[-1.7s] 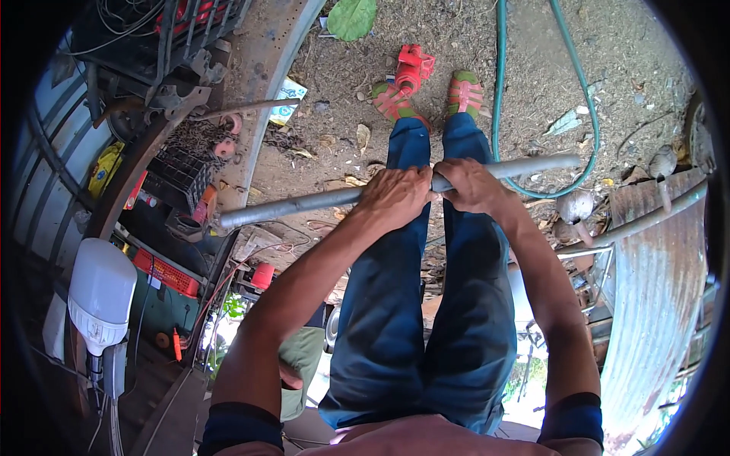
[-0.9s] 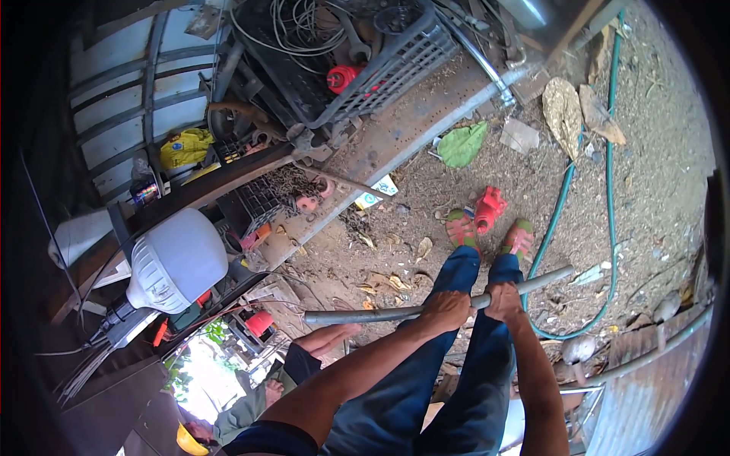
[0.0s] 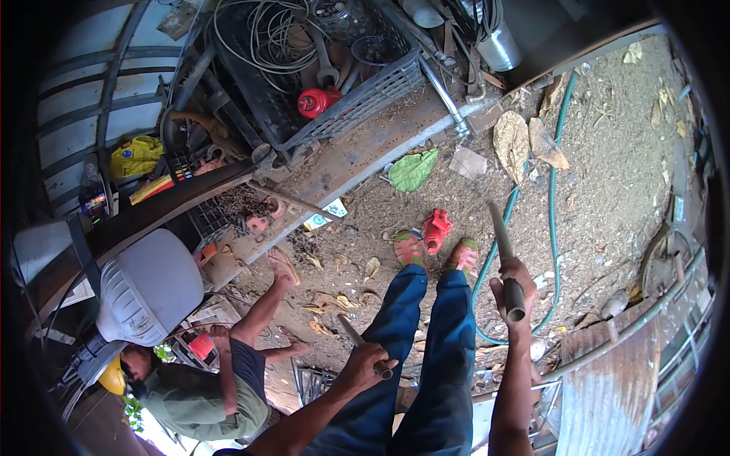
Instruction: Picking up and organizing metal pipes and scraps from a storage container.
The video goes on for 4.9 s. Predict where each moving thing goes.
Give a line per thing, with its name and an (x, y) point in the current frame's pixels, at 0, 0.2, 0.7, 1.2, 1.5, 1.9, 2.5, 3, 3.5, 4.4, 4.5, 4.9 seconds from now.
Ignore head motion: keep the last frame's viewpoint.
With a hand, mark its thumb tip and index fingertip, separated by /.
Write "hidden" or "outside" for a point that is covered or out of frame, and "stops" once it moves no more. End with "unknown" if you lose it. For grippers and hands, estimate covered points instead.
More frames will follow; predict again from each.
thinner grey metal pipe: (363, 344) (381, 329) stops
thicker grey metal pipe: (505, 253) (505, 247) (515, 248) (518, 248) (525, 242) (518, 236) (517, 236) (519, 228) (523, 226) stops
left hand: (394, 363)/(381, 363) (404, 362)/(397, 356) (404, 355)/(397, 349) stops
right hand: (492, 280)/(504, 280) (501, 283)/(511, 281) (545, 292)/(541, 284) (549, 277)/(547, 275) (560, 257)/(558, 258) (544, 242)/(542, 242) (547, 240)/(546, 241) (561, 229)/(559, 229) (565, 222)/(561, 224) stops

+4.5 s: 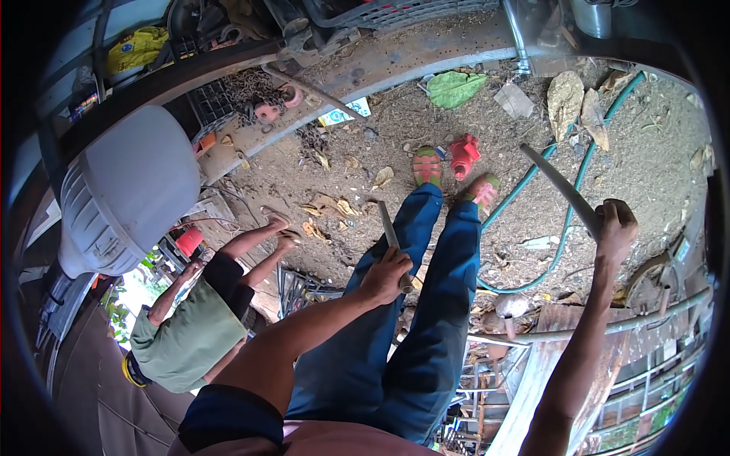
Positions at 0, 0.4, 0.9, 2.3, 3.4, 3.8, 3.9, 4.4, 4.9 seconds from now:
thinner grey metal pipe: (392, 242) (393, 244) (394, 246) (399, 243) (395, 232) (399, 235) (398, 233) (399, 238) (419, 239)
left hand: (410, 279)/(408, 269) (410, 280)/(408, 271) (409, 280)/(407, 272) (409, 276)/(409, 267) (404, 279)/(411, 261) (403, 278)/(411, 261) (403, 277)/(411, 260) (406, 278)/(412, 264) (431, 277)/(437, 265)
right hand: (610, 203)/(603, 204) (611, 207)/(605, 206) (612, 208)/(605, 207) (597, 213)/(594, 212) (600, 216)/(596, 215) (601, 217)/(594, 215) (600, 217)/(593, 214) stops

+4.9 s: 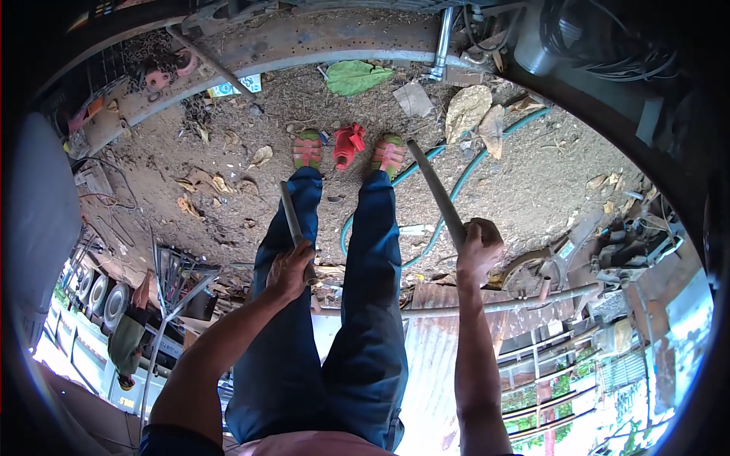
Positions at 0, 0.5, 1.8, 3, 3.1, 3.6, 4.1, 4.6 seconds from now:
thinner grey metal pipe: (295, 230) (315, 231) (390, 169) outside outside outside hidden hidden
thicker grey metal pipe: (440, 195) (434, 192) (449, 192) (439, 203) (445, 208) (460, 203) (456, 203) (448, 202)
left hand: (307, 267)/(313, 256) (334, 261)/(333, 252) (399, 240)/(397, 218) (439, 115)/(440, 102) (419, 131)/(418, 120) (327, 188)/(310, 175) (350, 169)/(337, 163) (353, 165)/(349, 165)
right hand: (478, 226)/(471, 224) (459, 221)/(454, 220) (472, 222)/(468, 219) (458, 258)/(456, 253) (464, 257)/(462, 251) (495, 240)/(492, 236) (494, 240)/(490, 236) (491, 234)/(489, 229)

